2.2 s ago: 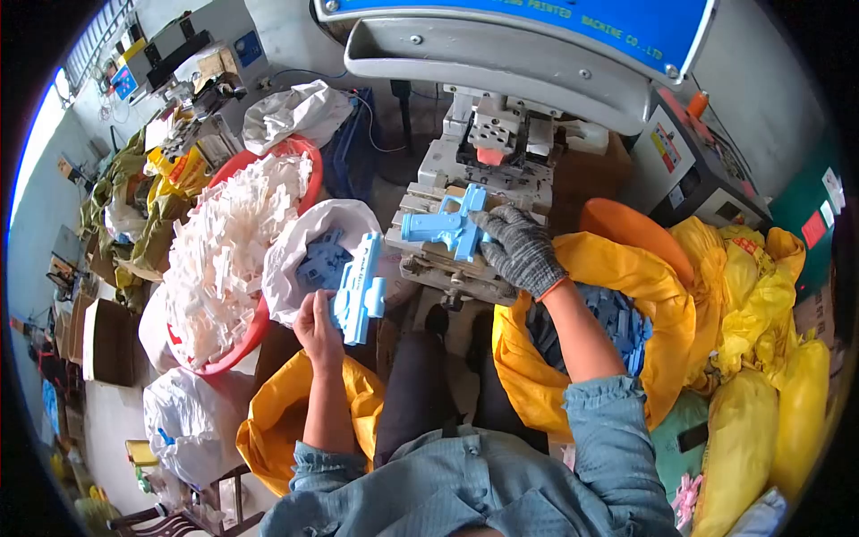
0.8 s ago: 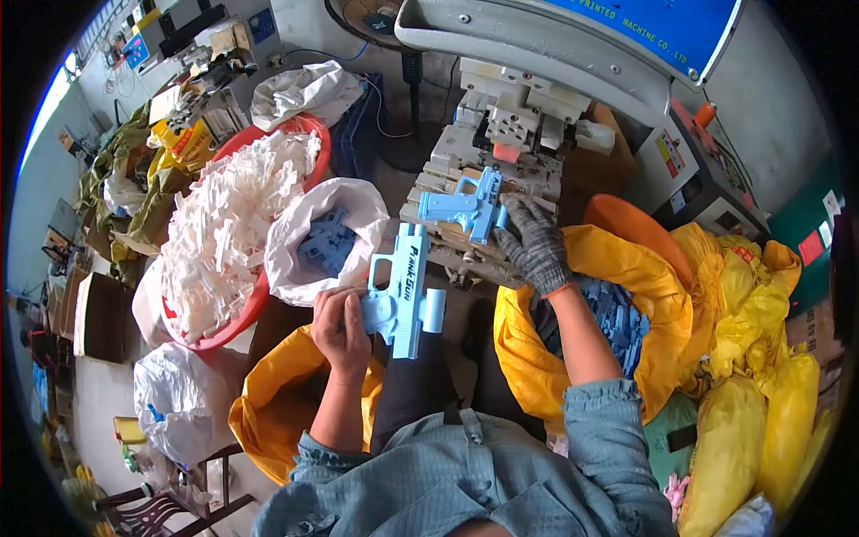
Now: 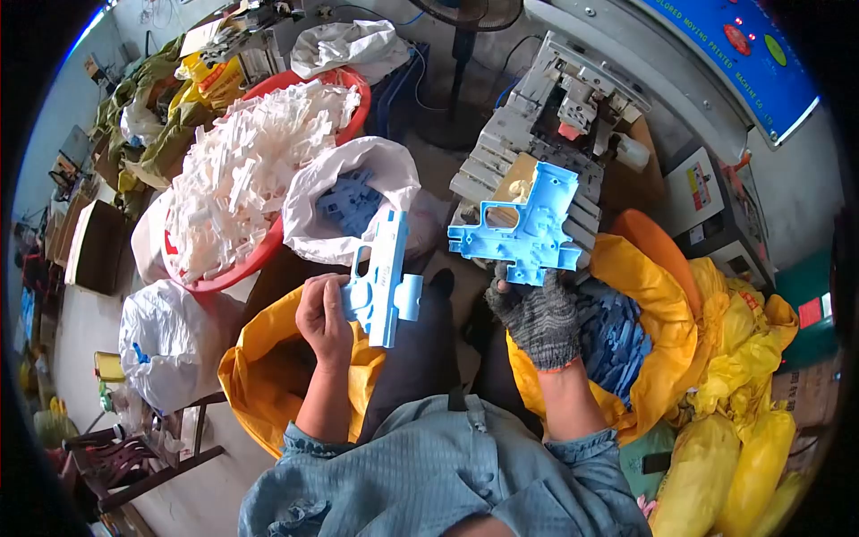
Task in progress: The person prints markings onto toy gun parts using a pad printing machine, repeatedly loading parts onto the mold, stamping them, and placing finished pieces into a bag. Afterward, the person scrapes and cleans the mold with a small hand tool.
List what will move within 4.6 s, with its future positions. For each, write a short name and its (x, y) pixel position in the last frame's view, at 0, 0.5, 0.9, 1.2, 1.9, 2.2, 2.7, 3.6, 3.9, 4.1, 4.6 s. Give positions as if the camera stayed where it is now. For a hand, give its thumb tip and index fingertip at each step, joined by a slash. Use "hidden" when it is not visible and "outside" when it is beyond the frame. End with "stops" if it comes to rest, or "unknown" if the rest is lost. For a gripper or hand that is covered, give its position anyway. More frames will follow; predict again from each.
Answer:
light blue toy gun shell: (380, 285) (330, 299) (310, 317) (333, 313) (382, 325) (387, 327) (310, 352) hidden hidden hidden hidden
light blue toy gun shell: (526, 231) (451, 281) (361, 222) hidden hidden hidden hidden hidden hidden hidden hidden
light blue toy gun shell: hidden hidden hidden hidden hidden hidden hidden (618, 337) (574, 349) (539, 356) (497, 319)
left hand: (331, 282)/(343, 283) (287, 307)/(297, 304) (269, 325)/(276, 324) (293, 320)/(297, 318) (348, 332)/(347, 328) (343, 331)/(346, 328) (283, 344)/(277, 344) (550, 350)/(549, 345) (559, 349)/(560, 347) (529, 358)/(530, 344) (452, 310)/(460, 303)
right hand: (555, 266)/(524, 247) (476, 310)/(488, 289) (392, 230)/(389, 206) (393, 275)/(382, 270) (416, 330)/(409, 310) (421, 334)/(415, 308) (541, 369)/(533, 354) (628, 354)/(634, 350) (595, 380)/(611, 360) (554, 381)/(563, 355) (524, 354)/(531, 319)

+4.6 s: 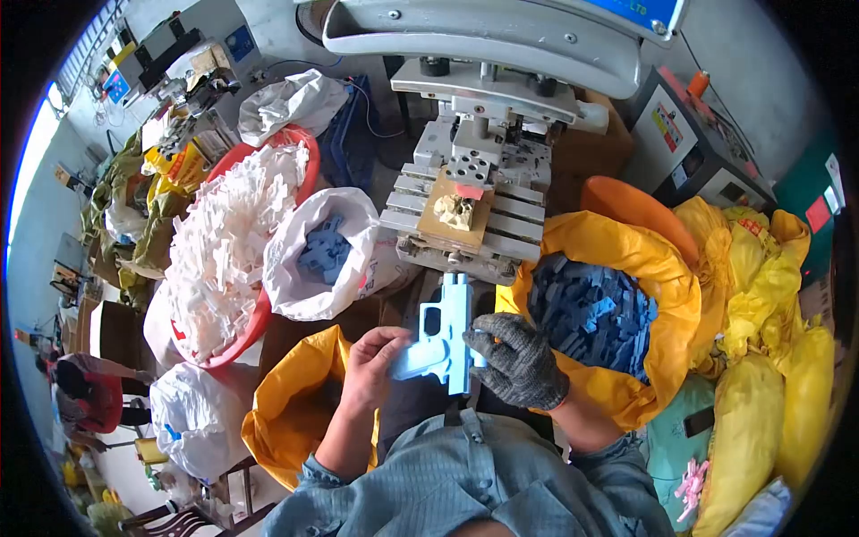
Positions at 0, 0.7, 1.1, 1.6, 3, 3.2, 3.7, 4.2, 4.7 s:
light blue toy gun shell: (444, 341) (460, 210) (455, 202) (446, 208) (446, 208) (446, 208) (446, 208) (447, 182) (392, 263)
light blue toy gun shell: hidden hidden hidden hidden (583, 303) (538, 326) (602, 303) (571, 205) (445, 203)
left hand: (399, 342)/(407, 334) (423, 213)/(426, 201) (422, 203)/(421, 188) (367, 325)/(369, 318) (420, 336)/(424, 330) (427, 340)/(429, 342) (408, 308)/(407, 304) (404, 169)/(400, 178) (341, 266)/(346, 260)
right hand: (477, 370)/(469, 336) (491, 236)/(484, 206) (483, 229)/(482, 212) (608, 263)/(617, 253) (611, 325)/(595, 317) (544, 351)/(550, 336) (620, 330)/(595, 298) (586, 250)/(577, 228) (480, 219)/(467, 197)

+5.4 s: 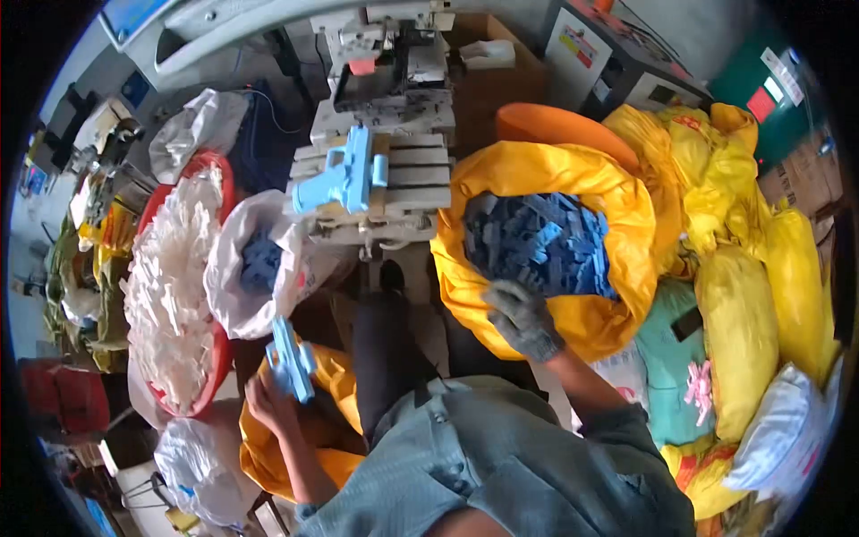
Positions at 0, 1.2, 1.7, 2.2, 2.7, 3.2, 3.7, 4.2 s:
light blue toy gun shell: (344, 179) (344, 179) (344, 179) (344, 179) (344, 179) (345, 164) (258, 339) (278, 397)
light blue toy gun shell: hidden hidden (539, 233) (444, 290) (419, 302) (439, 152) (339, 182) (317, 386)
left hand: (265, 374)/(267, 375) (283, 376)/(282, 382) (385, 328)/(381, 320) (421, 299)/(430, 302) (396, 298)/(403, 307) (298, 157)/(292, 168) (226, 350)/(238, 349) (253, 410)/(268, 413)
right hand: (494, 312)/(487, 294) (552, 242)/(559, 237) (565, 236)/(564, 237) (492, 300)/(487, 261) (457, 322)/(437, 289) (461, 194)/(462, 166) (377, 189)/(363, 158) (361, 387)/(332, 356)

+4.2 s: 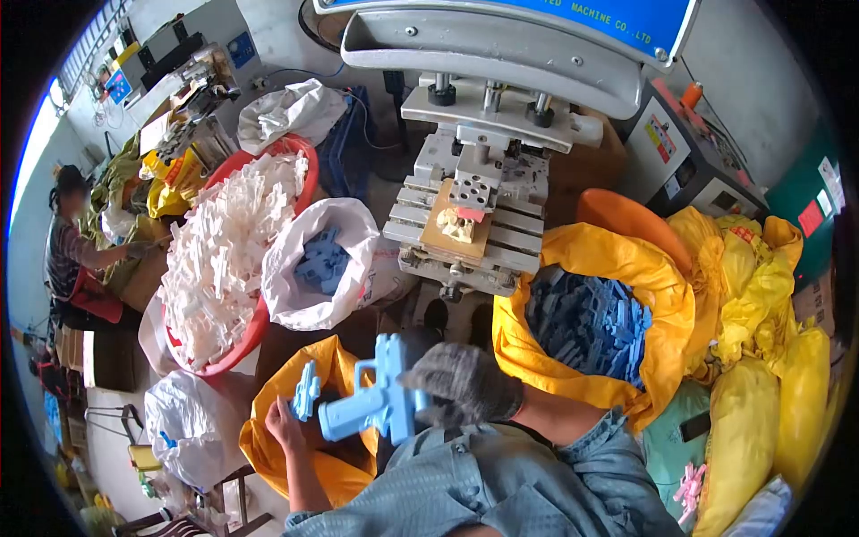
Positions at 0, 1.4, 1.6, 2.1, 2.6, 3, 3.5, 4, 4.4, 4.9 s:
light blue toy gun shell: (378, 397) (448, 220) (448, 220) (448, 220) (448, 220) (448, 220) (448, 220) (461, 216) (316, 241) hidden
light blue toy gun shell: hidden hidden hidden (613, 358) (575, 364) (537, 362) (617, 316) (597, 314) (561, 313) (456, 219)
left hand: (278, 396)/(291, 403) (365, 279)/(363, 264) (390, 301)/(389, 288) (537, 373)/(540, 353) (555, 359)/(557, 353) (511, 354)/(516, 350) (445, 306)/(449, 301) (437, 204)/(428, 207) (289, 230)/(285, 225) (418, 218)/(418, 205)
right hand: (424, 409)/(409, 375) (585, 329)/(589, 315) (582, 333)/(592, 318) (662, 318)/(650, 315) (629, 342)/(627, 325) (558, 387)/(560, 361) (615, 353)/(616, 334) (603, 347)/(599, 327) (588, 336)/(584, 311) (485, 235)/(475, 210)

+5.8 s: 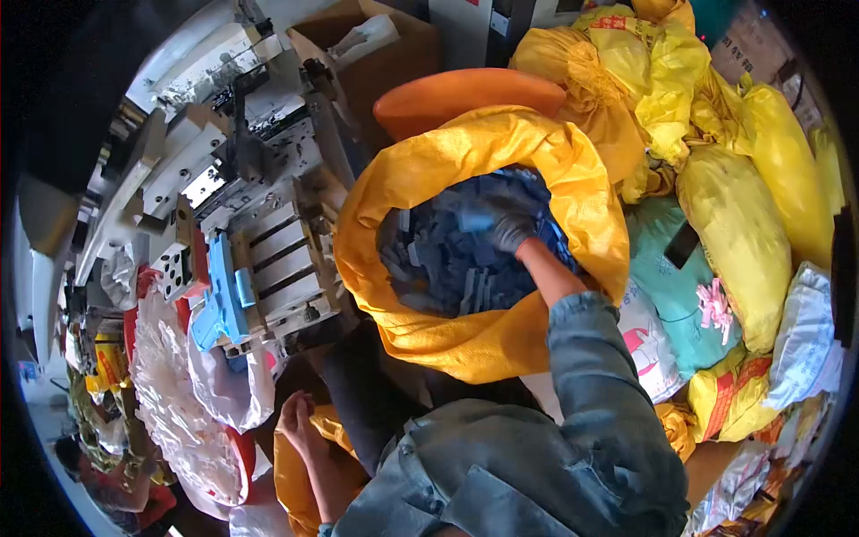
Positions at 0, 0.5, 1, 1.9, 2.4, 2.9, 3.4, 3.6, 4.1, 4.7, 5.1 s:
light blue toy gun shell: (221, 298) (221, 298) (221, 298) (252, 442) hidden hidden hidden hidden hidden hidden hidden
light blue toy gun shell: hidden hidden (475, 249) (223, 305) (224, 304) (224, 304) (224, 304) (224, 304) (224, 304) (224, 304) (224, 292)
light blue toy gun shell: hidden hidden hidden hidden hidden hidden (468, 298) (453, 407) (356, 408) (376, 360) (316, 220)
left hand: (298, 400)/(300, 393) (317, 396)/(318, 388) (288, 400)/(285, 392) (233, 458)/(244, 459) (281, 455)/(282, 456) (303, 427)/(302, 425) (364, 418)/(327, 389) (412, 457)/(393, 415) (331, 425)/(341, 419) (253, 403)/(257, 397) (181, 310)/(189, 318)
right hand: (484, 231)/(473, 206) (505, 243)/(487, 222) (504, 257)/(485, 231) (253, 298)/(229, 284) (437, 224)/(430, 211) (428, 225)/(417, 206) (481, 266)/(464, 236) (454, 324)/(439, 284) (394, 433)/(369, 401) (421, 383)/(405, 343) (374, 263)/(352, 234)

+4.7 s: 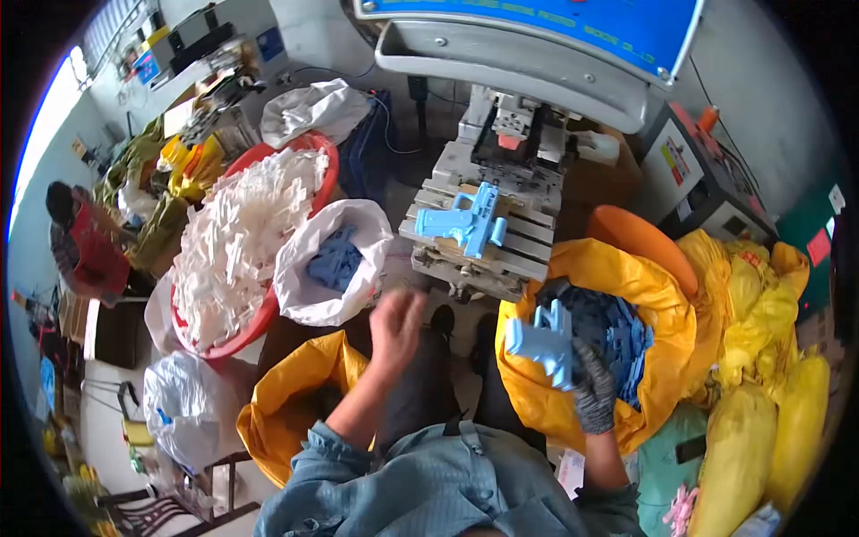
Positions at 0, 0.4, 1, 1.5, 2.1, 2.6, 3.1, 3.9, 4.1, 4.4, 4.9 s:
light blue toy gun shell: (463, 223) (478, 219) (310, 355) hidden hidden hidden hidden hidden hidden hidden hidden
light blue toy gun shell: (545, 344) (593, 244) (459, 222) (464, 223) (464, 223) (464, 223) (464, 223) (313, 353) hidden hidden hidden
light blue toy gun shell: hidden hidden hidden hidden (577, 330) (504, 359) (525, 322) (462, 221) (471, 224) stops
left hand: (417, 300)/(420, 299) (449, 195)/(439, 204) (288, 357)/(290, 362) (344, 339)/(342, 339) (517, 349)/(528, 354) (493, 347)/(500, 337) (421, 243)/(419, 231) (291, 351)/(292, 356) (295, 365)/(292, 368) (330, 354)/(327, 359) (364, 363)/(361, 363)
right hand: (565, 375)/(573, 345) (607, 288)/(601, 266) (497, 243)/(487, 216) (581, 320)/(584, 306) (564, 352)/(589, 341) (540, 371)/(533, 348) (558, 350)/(559, 316) (495, 245)/(486, 218) (520, 307)/(521, 291) (586, 327)/(589, 318) (584, 297)/(593, 294)

